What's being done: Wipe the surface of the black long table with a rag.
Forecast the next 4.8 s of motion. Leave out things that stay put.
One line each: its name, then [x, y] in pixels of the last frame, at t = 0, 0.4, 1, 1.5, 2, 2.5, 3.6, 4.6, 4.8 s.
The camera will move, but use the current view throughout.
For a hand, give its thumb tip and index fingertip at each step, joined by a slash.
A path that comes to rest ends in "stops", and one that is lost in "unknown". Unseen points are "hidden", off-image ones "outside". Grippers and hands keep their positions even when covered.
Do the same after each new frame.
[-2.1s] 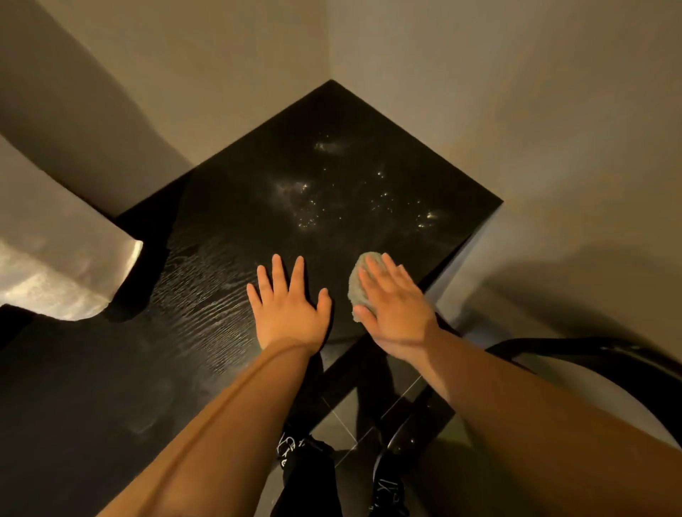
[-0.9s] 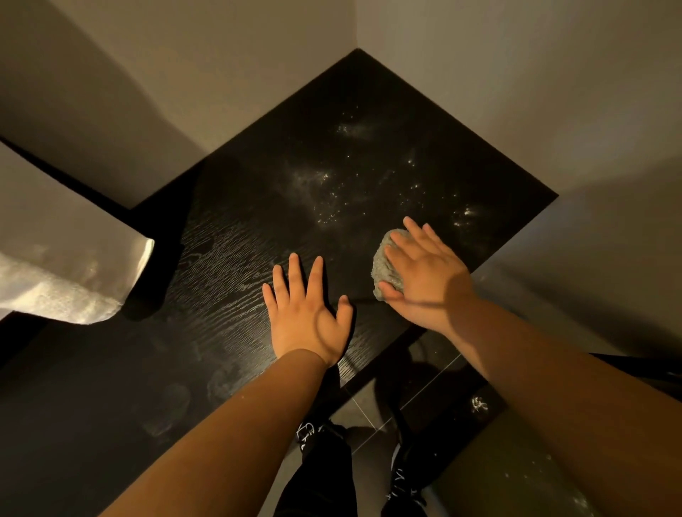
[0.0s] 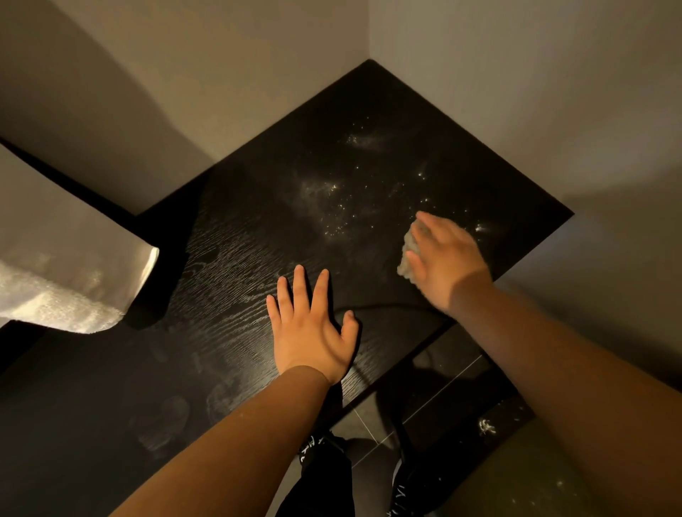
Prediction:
gray rag: [413, 254] [383, 285] [383, 248] [378, 237] [370, 235] [370, 233] [358, 274] [338, 233] [330, 233]
left hand: [348, 310]/[321, 271] [348, 311]/[321, 271] [349, 309]/[321, 268] [349, 308]/[321, 269] [349, 309]/[322, 269] [349, 310]/[321, 269] [345, 312]/[323, 274] [292, 251]/[274, 216] [291, 251]/[275, 217]
right hand: [414, 249]/[419, 226] [386, 287]/[368, 252] [382, 266]/[380, 232] [376, 260]/[369, 224] [366, 260]/[362, 224] [361, 246]/[360, 225] [363, 293]/[353, 254] [334, 245]/[331, 218] [327, 241]/[338, 203]

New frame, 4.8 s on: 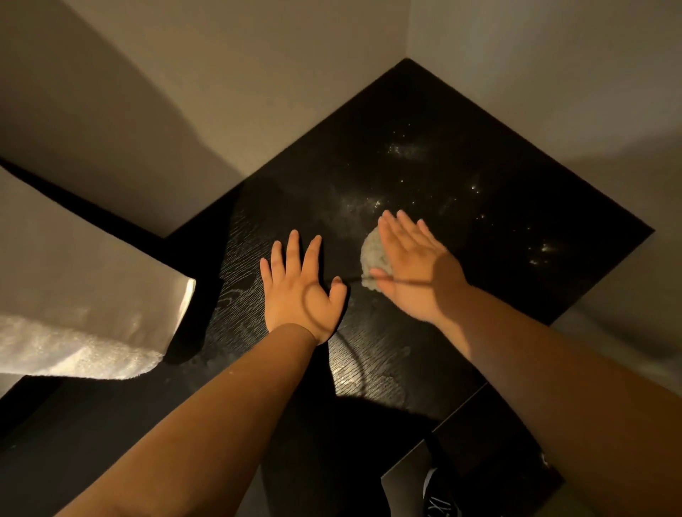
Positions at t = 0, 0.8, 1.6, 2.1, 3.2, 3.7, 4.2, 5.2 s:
gray rag: [378, 256] [354, 261] [368, 201] [348, 205] [323, 217] [326, 215] [336, 182] [308, 176]
left hand: [336, 277]/[315, 238] [339, 277]/[314, 237] [338, 276]/[315, 236] [340, 274]/[309, 232] [339, 279]/[310, 238] [340, 276]/[309, 235] [298, 240]/[271, 208] [287, 227]/[264, 194]
right hand: [377, 267]/[384, 221] [351, 274]/[352, 231] [368, 207]/[374, 170] [348, 212]/[353, 177] [323, 220]/[325, 189] [328, 222]/[329, 194] [336, 187]/[343, 156] [314, 183]/[314, 147]

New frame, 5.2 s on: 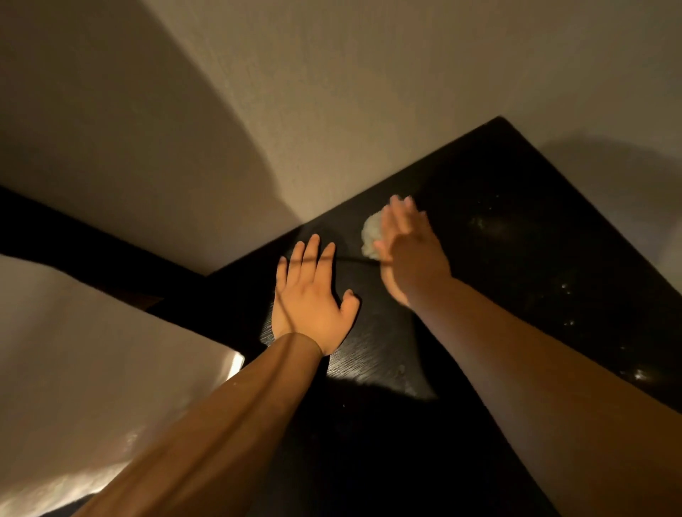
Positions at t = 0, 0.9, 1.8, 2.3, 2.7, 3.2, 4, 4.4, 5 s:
gray rag: [377, 232] [352, 213] [368, 206] [367, 206] [403, 202] [420, 209] [428, 316] [466, 263] [460, 264]
left hand: [348, 290]/[326, 246] [350, 290]/[313, 250] [349, 290]/[313, 251] [348, 290]/[315, 252] [350, 288]/[324, 245] [351, 283]/[330, 240] [399, 293]/[381, 252] [434, 285]/[415, 242] [436, 283]/[414, 239]
right hand: [383, 242]/[389, 202] [353, 219]/[375, 185] [368, 220]/[396, 186] [373, 221]/[390, 181] [405, 214]/[426, 179] [420, 228]/[436, 184] [443, 347]/[429, 301] [468, 278]/[473, 239] [467, 272]/[466, 229]

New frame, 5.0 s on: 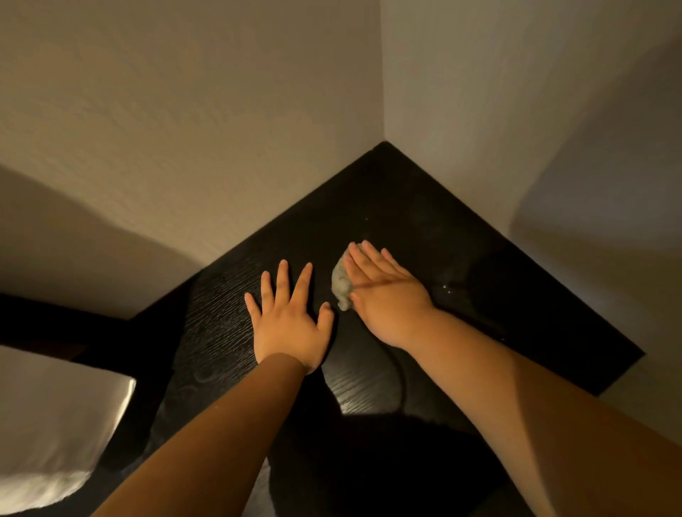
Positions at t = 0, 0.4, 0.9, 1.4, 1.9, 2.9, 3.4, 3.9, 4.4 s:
gray rag: [346, 279] [357, 237] [351, 227] [359, 220] [377, 218] [372, 164] [376, 161] [374, 171] [380, 173]
left hand: [326, 300]/[306, 262] [326, 300]/[305, 262] [327, 300]/[305, 262] [327, 302]/[306, 262] [329, 295]/[309, 256] [319, 246]/[312, 210] stops
right hand: [352, 286]/[348, 246] [360, 242]/[364, 210] [355, 233]/[357, 201] [361, 231]/[369, 198] [382, 225]/[387, 190] [377, 173]/[376, 154] [378, 174]/[383, 153] [360, 182]/[377, 151] [364, 189]/[384, 154]

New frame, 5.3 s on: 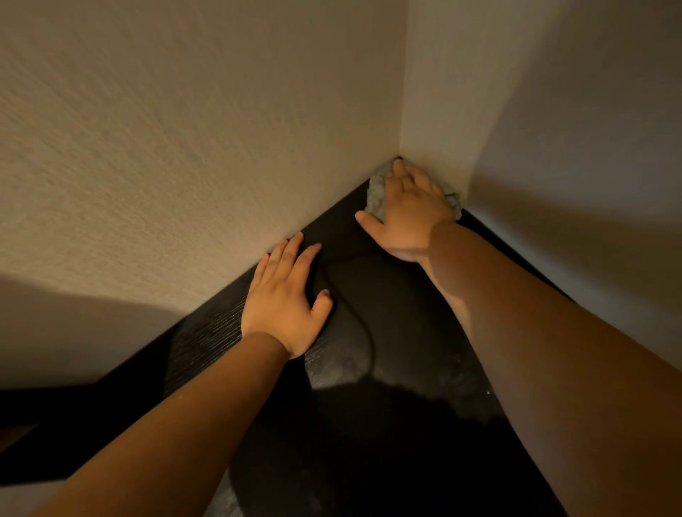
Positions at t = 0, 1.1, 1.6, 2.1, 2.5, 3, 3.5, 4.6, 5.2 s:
gray rag: [392, 193] [402, 230] [439, 237] [469, 272] [465, 367] [470, 408] [489, 441] [572, 446] [647, 418]
left hand: [327, 288]/[315, 243] [327, 288]/[316, 237] [327, 287]/[315, 238] [375, 358]/[358, 304] [404, 421]/[383, 354] [406, 422]/[383, 355] [406, 422]/[384, 355] [403, 420]/[383, 356] [400, 417]/[382, 355]
right hand: [358, 213]/[393, 171] [396, 248]/[396, 206] [439, 256]/[443, 214] [467, 288]/[469, 245] [472, 389]/[450, 337] [482, 441]/[453, 382] [500, 472]/[471, 411] [584, 483]/[558, 413] [658, 454]/[662, 400]

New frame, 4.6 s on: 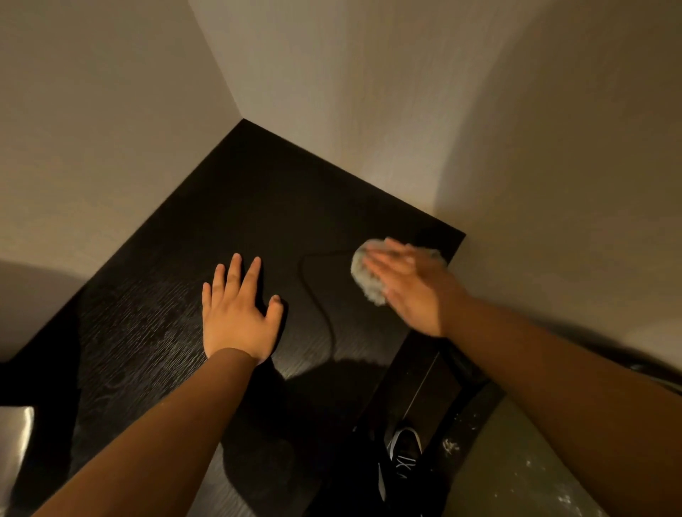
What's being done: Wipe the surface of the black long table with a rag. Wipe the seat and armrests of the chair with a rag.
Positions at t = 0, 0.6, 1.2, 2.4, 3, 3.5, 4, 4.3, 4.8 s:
gray rag: [378, 269] [415, 238] [372, 298] [293, 420] [319, 489] outside outside outside outside
left hand: [275, 293]/[253, 257] [274, 293]/[253, 257] [274, 295]/[256, 261] [261, 438]/[258, 385] [271, 446]/[273, 393] [369, 505]/[379, 475] outside outside outside/[416, 512]
right hand: [387, 286]/[368, 253] [423, 255]/[422, 226] [365, 322]/[363, 290] [286, 451]/[276, 407] outside/[309, 485] outside outside outside outside/[444, 495]

